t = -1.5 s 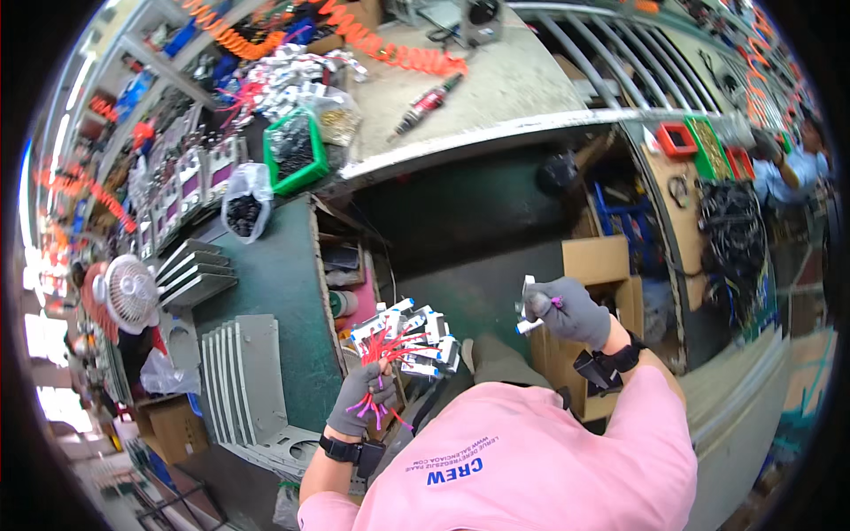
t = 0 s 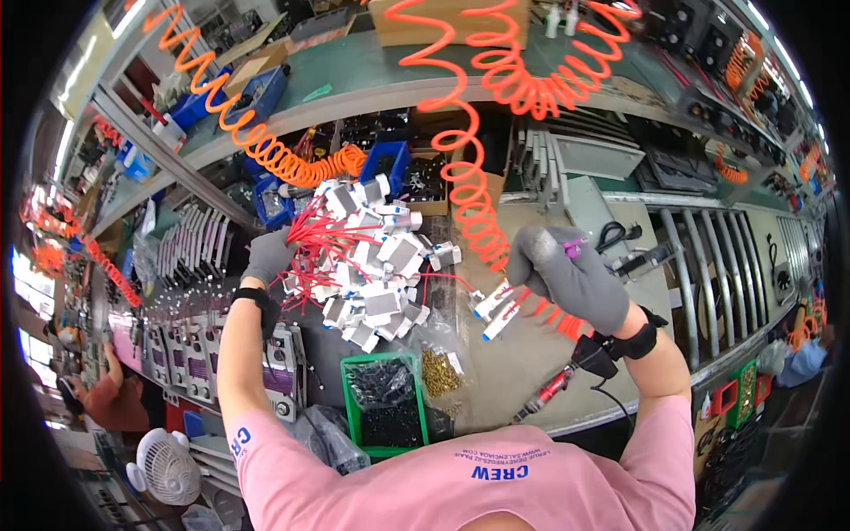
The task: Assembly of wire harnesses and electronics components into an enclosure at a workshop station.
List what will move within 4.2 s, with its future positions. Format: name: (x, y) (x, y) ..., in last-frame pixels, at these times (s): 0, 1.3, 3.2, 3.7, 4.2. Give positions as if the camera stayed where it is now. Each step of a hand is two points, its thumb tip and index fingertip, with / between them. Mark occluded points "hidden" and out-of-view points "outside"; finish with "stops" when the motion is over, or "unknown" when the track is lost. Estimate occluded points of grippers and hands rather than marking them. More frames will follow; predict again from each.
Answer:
bunch of white switches with red wires: (348, 226) (372, 258) stops
large grey-beige board: hidden (730, 519) hidden outside (775, 399)
right hand: (533, 235)/(517, 271) (634, 334)/(636, 308) outside unknown

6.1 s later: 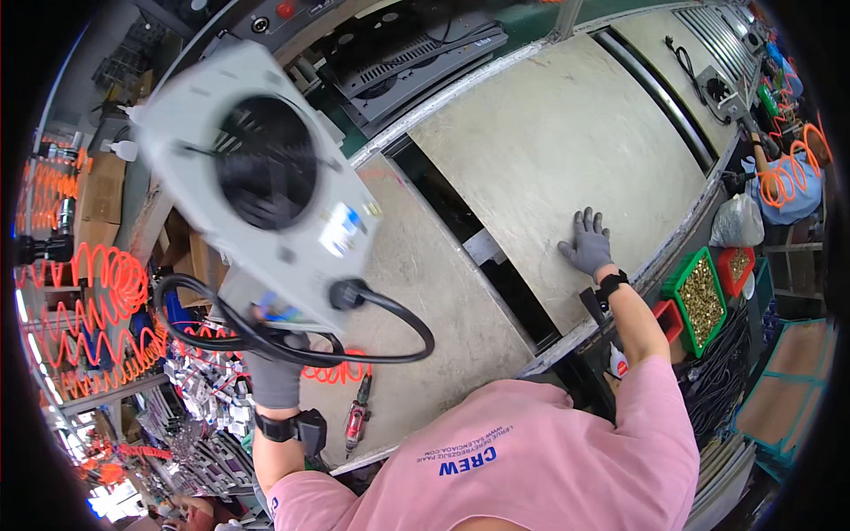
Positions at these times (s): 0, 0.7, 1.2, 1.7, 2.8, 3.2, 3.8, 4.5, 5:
large grey-beige board: (558, 166) (540, 218) stops
grey metal chassis with fan and power cord: (272, 219) (461, 253) (501, 301) (476, 309) stops
red pneumatic screwdriver: (356, 418) (356, 418) (356, 418) (356, 418) (356, 418) (356, 418) (368, 411) (380, 404) (352, 446)
grey front panel with purple grille: hidden hidden hidden (229, 461) (229, 461) (240, 444) (242, 466) (278, 473) (320, 454)
left hand: (282, 314)/(280, 306) (429, 285)/(446, 282) (475, 354)/(490, 347) (446, 404)/(462, 396) (244, 496)/(250, 493) (253, 474)/(264, 474) (255, 492)/(253, 483) (285, 496)/(287, 484) (317, 468)/(322, 459)
right hand: (562, 247)/(580, 214) (606, 324)/(612, 305) (639, 327)/(646, 321) (665, 297)/(663, 293) (386, 354)/(393, 349) (374, 363)/(376, 353) (242, 474)/(245, 470) (368, 397)/(393, 384) (354, 441)/(358, 434)

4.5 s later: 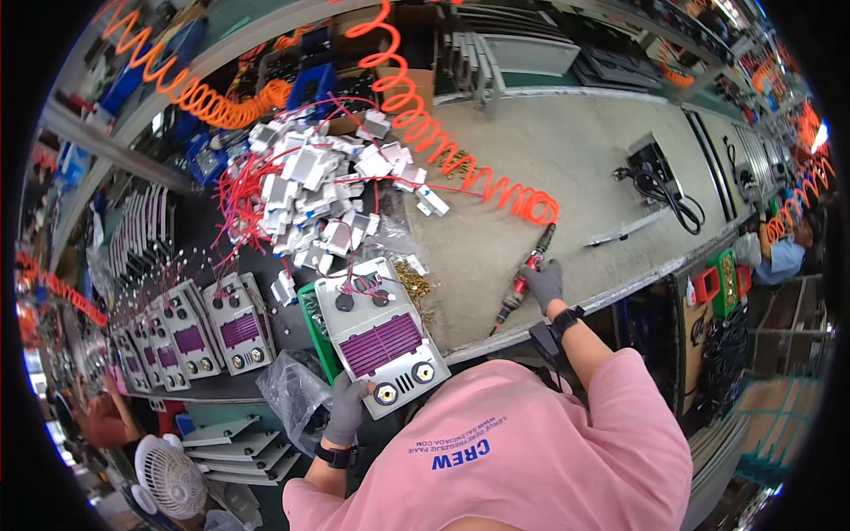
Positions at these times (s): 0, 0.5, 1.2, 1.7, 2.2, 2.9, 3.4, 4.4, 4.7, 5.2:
red pneumatic screwdriver: (522, 283) (565, 277) (623, 312) (609, 326) (619, 316) (604, 314) (605, 308) (599, 287) stops
grey front panel with purple grille: (381, 339) (457, 320) (573, 207) (584, 193) (591, 193) (591, 193) (591, 193) (586, 183) stops
left hand: (370, 385)/(376, 366) (440, 341)/(442, 334) (568, 219)/(553, 214) (580, 201)/(563, 198) (542, 244)/(545, 244) (580, 253)/(583, 260) (588, 249)/(589, 256) (587, 238)/(596, 232) stops
right hand: (518, 269)/(543, 264) (563, 276)/(571, 267) (630, 329)/(616, 315) (606, 329)/(598, 318) (614, 323)/(603, 318) (598, 332)/(594, 311) (596, 325)/(592, 305) (592, 305)/(590, 291) (591, 302)/(591, 289) (596, 302)/(598, 288)

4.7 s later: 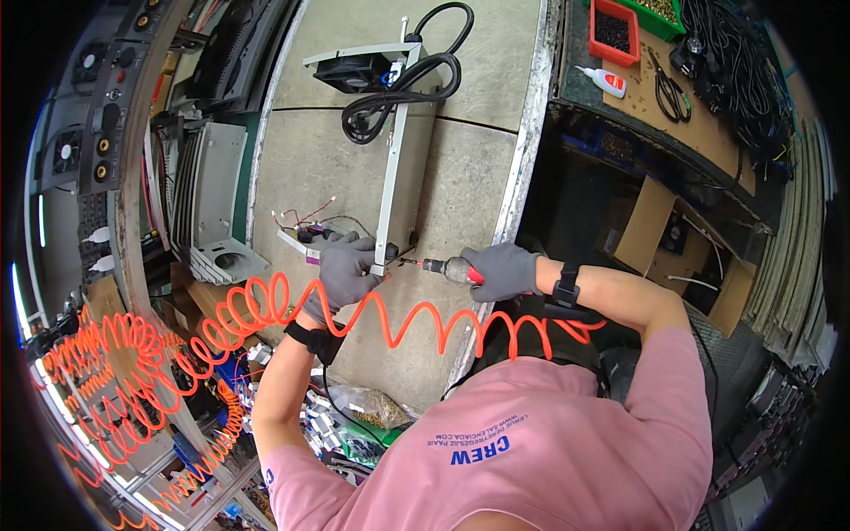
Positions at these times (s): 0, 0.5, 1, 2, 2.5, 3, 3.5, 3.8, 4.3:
red pneumatic screwdriver: (465, 271) (464, 266) (417, 444) (498, 317) (482, 309) (433, 334) (423, 347) (392, 323) (332, 348)
grey front panel with purple grille: (357, 482) (357, 482) (357, 482) (357, 482) (357, 482) (357, 482) (357, 482) (357, 482) (380, 461)
left hand: (387, 276)/(389, 254) (386, 274)/(389, 249) (421, 335)/(401, 328) (425, 280)/(431, 272) (392, 278)/(405, 277) (365, 350)/(368, 342) (371, 376)/(366, 360) (408, 378)/(408, 365) (400, 477)/(404, 475)
right hand: (479, 291)/(474, 265) (483, 289)/(477, 259) (472, 408)/(429, 358) (504, 355)/(494, 297) (498, 345)/(477, 290) (463, 357)/(420, 319) (449, 364)/(408, 341) (423, 344)/(387, 319) (345, 377)/(336, 330)

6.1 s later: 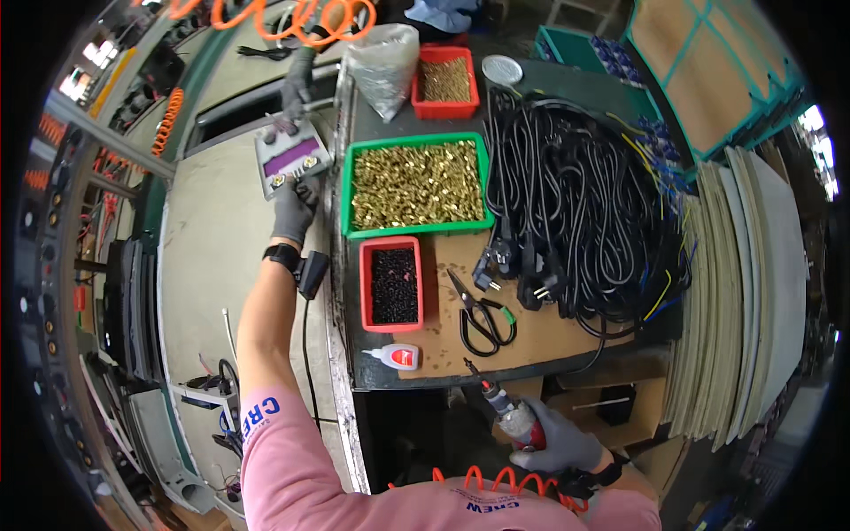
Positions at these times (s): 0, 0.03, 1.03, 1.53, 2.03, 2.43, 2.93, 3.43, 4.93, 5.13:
grey metal chassis with fan and power cord: (219, 412) (219, 412) (219, 412) (219, 412) (251, 437) stops
red pneumatic screwdriver: (518, 421) (518, 421) (371, 511) (352, 519) (350, 521) (345, 519) (341, 519) (360, 529) (368, 530) outside
grey front panel with purple grille: (263, 508) (263, 508) (263, 508) (247, 506) (246, 508) (245, 508) (246, 514) (253, 512) stops
left hand: (289, 175)/(295, 184) (292, 174)/(298, 183) outside/(251, 515) (285, 521)/(279, 509) (285, 521)/(280, 511) (286, 520)/(281, 506) (289, 521)/(280, 508) (309, 524)/(316, 514) (307, 527)/(317, 522) outside/(318, 520)
right hand: (514, 459)/(516, 400) (513, 459)/(517, 401) (386, 529)/(364, 504) outside/(343, 511) outside/(341, 512) outside/(340, 512) outside/(339, 512) outside/(353, 523) outside/(358, 526) outside/(360, 528)

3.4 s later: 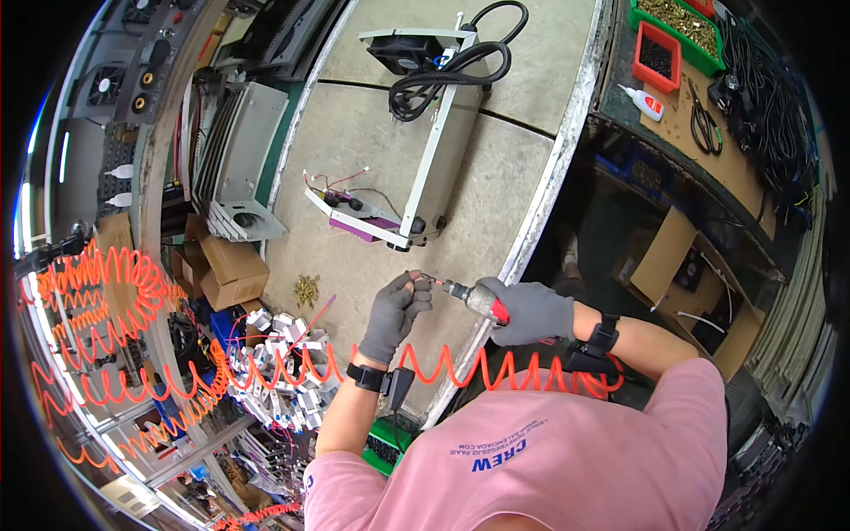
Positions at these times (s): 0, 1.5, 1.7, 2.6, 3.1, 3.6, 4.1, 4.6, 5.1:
grey metal chassis with fan and power cord: (445, 104) (445, 104) (445, 104) (474, 157) (478, 158) (482, 156) (471, 146) (451, 155) (471, 142)
red pneumatic screwdriver: (486, 303) (495, 308) (499, 311) (512, 310) (508, 308) (505, 306) (518, 309) (368, 325) (368, 325)
grey front panel with purple grille: (355, 223) (355, 223) (355, 223) (374, 268) (373, 269) (373, 270) (371, 272) (380, 281) (408, 278)
left hand: (409, 282)/(422, 274) (424, 269)/(439, 270) (429, 274)/(442, 266) (439, 319)/(428, 303) (440, 315)/(429, 299) (441, 313)/(429, 295) (442, 304)/(444, 280) (469, 396)/(474, 381) (517, 262)/(518, 249)
right hand: (502, 333)/(488, 287) (511, 339)/(492, 292) (513, 341)/(495, 296) (530, 331)/(524, 302) (526, 330)/(519, 300) (525, 324)/(518, 295) (532, 333)/(529, 302) (425, 340)/(402, 321) (486, 138)/(468, 114)

